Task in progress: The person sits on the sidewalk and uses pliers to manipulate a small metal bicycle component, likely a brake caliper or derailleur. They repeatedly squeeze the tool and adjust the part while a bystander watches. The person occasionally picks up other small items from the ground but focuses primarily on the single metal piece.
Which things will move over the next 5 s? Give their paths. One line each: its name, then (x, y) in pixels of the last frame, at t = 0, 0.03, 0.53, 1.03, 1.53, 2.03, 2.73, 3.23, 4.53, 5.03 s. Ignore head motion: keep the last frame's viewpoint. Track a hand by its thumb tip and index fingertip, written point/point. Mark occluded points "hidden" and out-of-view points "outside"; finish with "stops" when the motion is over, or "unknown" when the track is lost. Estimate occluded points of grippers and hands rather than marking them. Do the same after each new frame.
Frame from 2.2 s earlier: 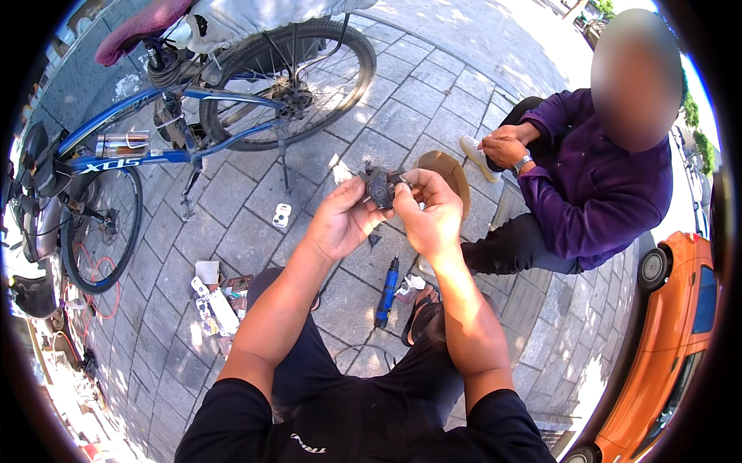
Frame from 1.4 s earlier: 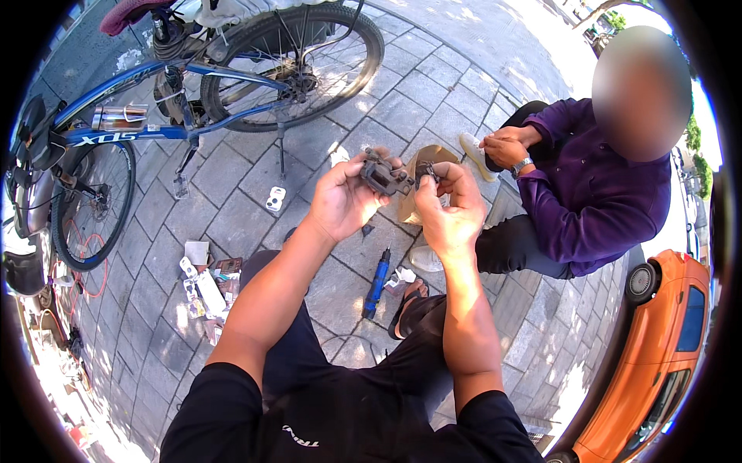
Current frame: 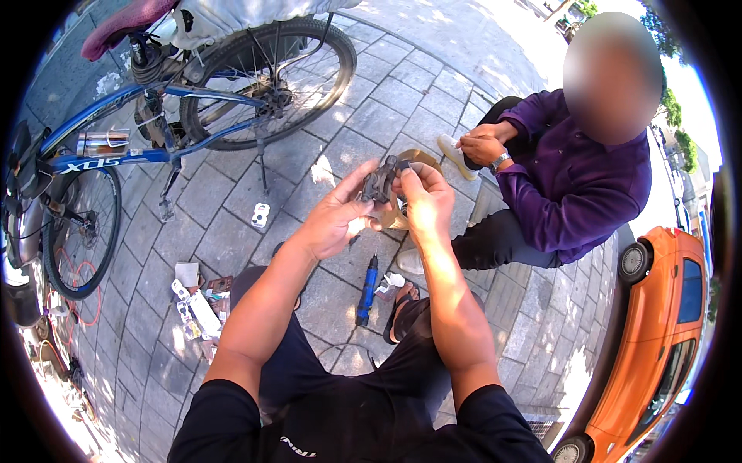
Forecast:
dark metal brake caliper: (378, 183) (378, 184) (379, 193) (370, 186) (370, 190) (371, 193) (366, 195) (355, 188) (364, 187) (358, 185)
small brake pads with spring clip: (401, 168) (401, 168) (392, 176) (392, 188) (386, 189) (383, 189) (378, 194) hidden (371, 188) (365, 183)
left hand: (365, 199)/(377, 169) (365, 201)/(378, 171) (363, 198)/(373, 174) (367, 201)/(374, 164) (370, 203)/(376, 167) (370, 207)/(375, 171) (378, 212)/(374, 174) (368, 193)/(368, 167) (370, 200)/(370, 165) (362, 193)/(360, 172)
right hand: (404, 171)/(401, 168) (406, 170)/(402, 167) (390, 186)/(395, 176) (391, 195)/(402, 182) (389, 201)/(396, 185) (392, 200)/(395, 190) (388, 206)/(389, 195) (377, 206)/(380, 188) (391, 191)/(385, 187) (382, 193)/(379, 189)

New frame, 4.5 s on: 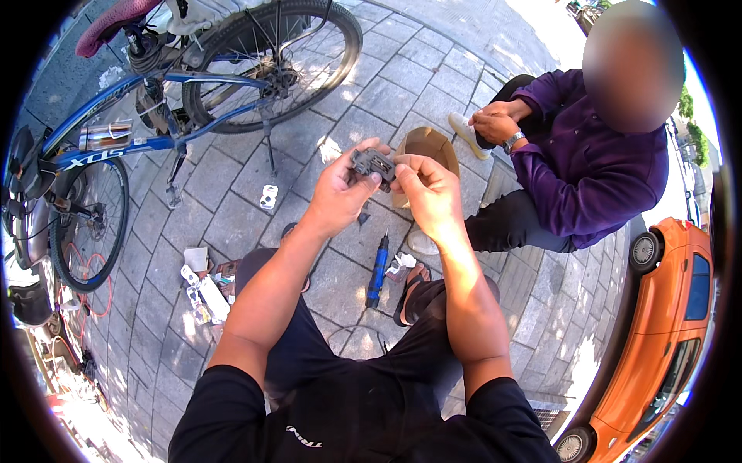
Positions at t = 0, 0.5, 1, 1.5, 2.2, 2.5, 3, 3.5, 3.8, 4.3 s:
dark metal brake caliper: (372, 164) (365, 162) (368, 166) (365, 164) (362, 160) (363, 159) (355, 159) (354, 161) (352, 162) (361, 158)
left hand: (378, 178)/(378, 141) (370, 171)/(368, 149) (366, 178)/(366, 152) (363, 171)/(361, 150) (358, 168)/(362, 153) (361, 167)/(360, 150) (350, 161)/(361, 145) (353, 163)/(367, 150) (347, 167)/(361, 149) (358, 169)/(364, 156)
right hand: (400, 168)/(394, 164) (391, 171)/(388, 166) (386, 173)/(380, 169) (380, 186)/(387, 164) (376, 184)/(385, 163) (379, 183)/(386, 164) (375, 184)/(382, 163) (375, 188)/(382, 164) (373, 193)/(379, 167) (381, 180)/(381, 162)

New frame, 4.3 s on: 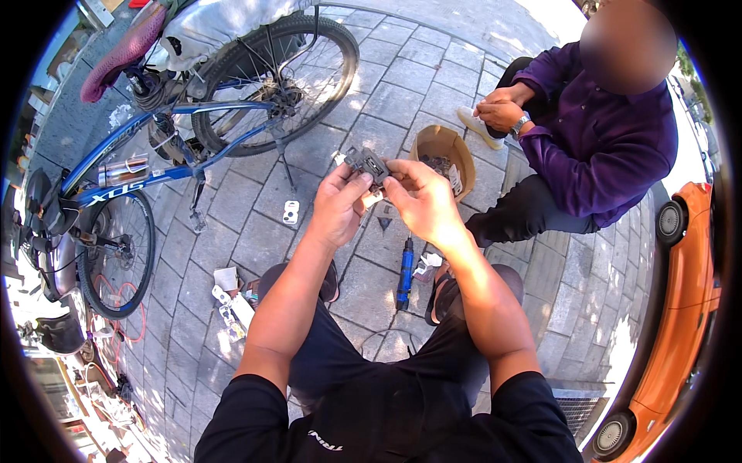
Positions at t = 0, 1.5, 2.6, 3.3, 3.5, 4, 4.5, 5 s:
dark metal brake caliper: (368, 164) (367, 170) (366, 175) (312, 157) (294, 160) (309, 171) (316, 155) (362, 152)
small brake pads with spring clip: (373, 163) (372, 169) hidden (317, 153) (295, 152) (310, 166) (311, 150) hidden
small metal retaining pin: hidden hidden hidden hidden hidden hidden (376, 191) (380, 148)
left hand: (366, 175)/(372, 162) (367, 177)/(367, 154) (373, 185)/(366, 155) (315, 162)/(314, 146) (293, 161)/(293, 145) (313, 169)/(309, 158) (293, 156)/(312, 147) (339, 148)/(359, 142)
right hand: (389, 183)/(387, 165) (389, 185)/(385, 169) (392, 184)/(390, 170) (382, 144)/(373, 144) (389, 214)/(393, 213) (386, 253)/(390, 252) (376, 192)/(377, 194) (382, 154)/(385, 149)

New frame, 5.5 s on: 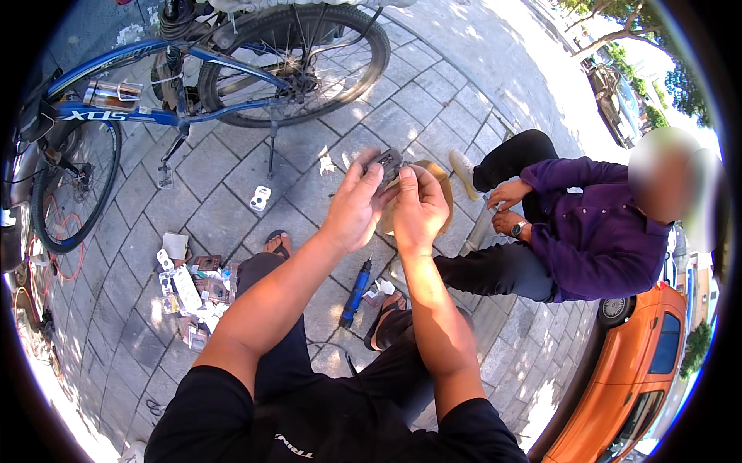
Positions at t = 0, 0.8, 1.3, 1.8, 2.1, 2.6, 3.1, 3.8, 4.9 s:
dark metal brake caliper: (384, 168) (377, 170) (376, 175) (373, 175) (374, 176) (324, 155) (304, 158) (326, 160) (366, 163)
black three-way hex wrench: (350, 237) (350, 237) (350, 237) (350, 237) (350, 237) (350, 237) (350, 237) (362, 217) (445, 188)
small metal retaining pin: (401, 166) (397, 169) (398, 171) (385, 176) hidden hidden hidden hidden hidden
left hand: (375, 165)/(383, 150) (380, 176)/(373, 153) (381, 179)/(376, 157) (372, 174)/(374, 159) (369, 173)/(376, 161) (318, 144)/(332, 143) (293, 150)/(306, 149) (317, 153)/(328, 142) (356, 157)/(367, 144)
right hand: (406, 172)/(404, 170) (397, 176)/(395, 180) (395, 179)/(396, 184) (382, 189)/(387, 181) (385, 192)/(388, 182) (397, 188)/(392, 191) (357, 271)/(367, 268) (353, 222)/(362, 221) (427, 182)/(429, 174)

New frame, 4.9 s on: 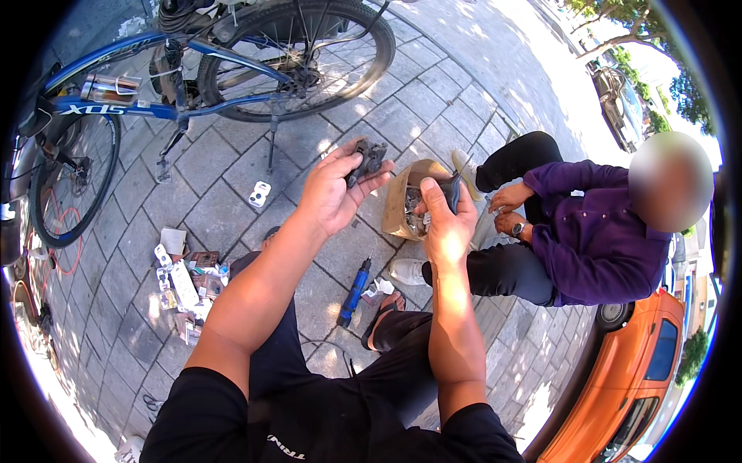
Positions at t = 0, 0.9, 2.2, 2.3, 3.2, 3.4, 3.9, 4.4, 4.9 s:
dark metal brake caliper: (366, 161) (370, 168) (368, 171) (367, 170) (365, 173) (360, 173) (361, 172) (363, 173) (367, 178)
black three-way hex wrench: (449, 190) (412, 201) (402, 195) (402, 194) (395, 205) stops
left hand: (356, 155)/(369, 142) (362, 161)/(374, 145) (362, 165)/(371, 151) (361, 165)/(371, 151) (355, 169)/(367, 151) (353, 168)/(364, 150) (354, 166)/(365, 148) (355, 167)/(364, 155) (359, 172)/(368, 157)
right hand: (430, 183)/(432, 174) (392, 194)/(394, 194) (410, 198)/(406, 176) (410, 198)/(410, 174) (411, 201)/(408, 213) (399, 220)/(408, 197) (392, 215)/(393, 210) (394, 221)/(406, 199) (400, 211)/(403, 209)

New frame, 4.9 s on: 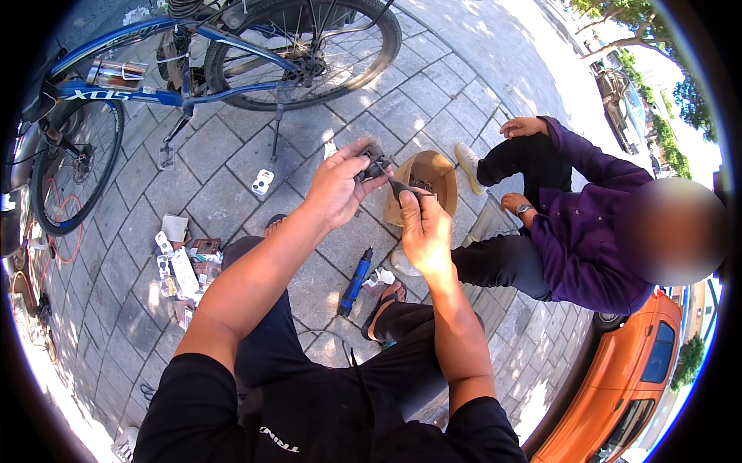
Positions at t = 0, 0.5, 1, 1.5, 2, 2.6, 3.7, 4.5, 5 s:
dark metal brake caliper: (372, 164) (372, 160) (373, 160) (376, 164) (377, 158) (374, 158) (387, 193) (356, 150) (374, 159)
left hand: (365, 158)/(374, 143) (365, 157)/(373, 140) (367, 157)/(374, 138) (369, 160)/(378, 142) (371, 156)/(379, 134) (370, 154)/(378, 134) (398, 208)/(402, 173) (364, 154)/(364, 129) (376, 160)/(380, 146)
right hand: (405, 196)/(407, 196) (411, 198)/(414, 196) (420, 187)/(401, 207) (409, 203)/(398, 204) (425, 186)/(400, 207) (422, 192)/(394, 212) (420, 190)/(410, 171) (389, 208)/(404, 182) (421, 195)/(405, 213)

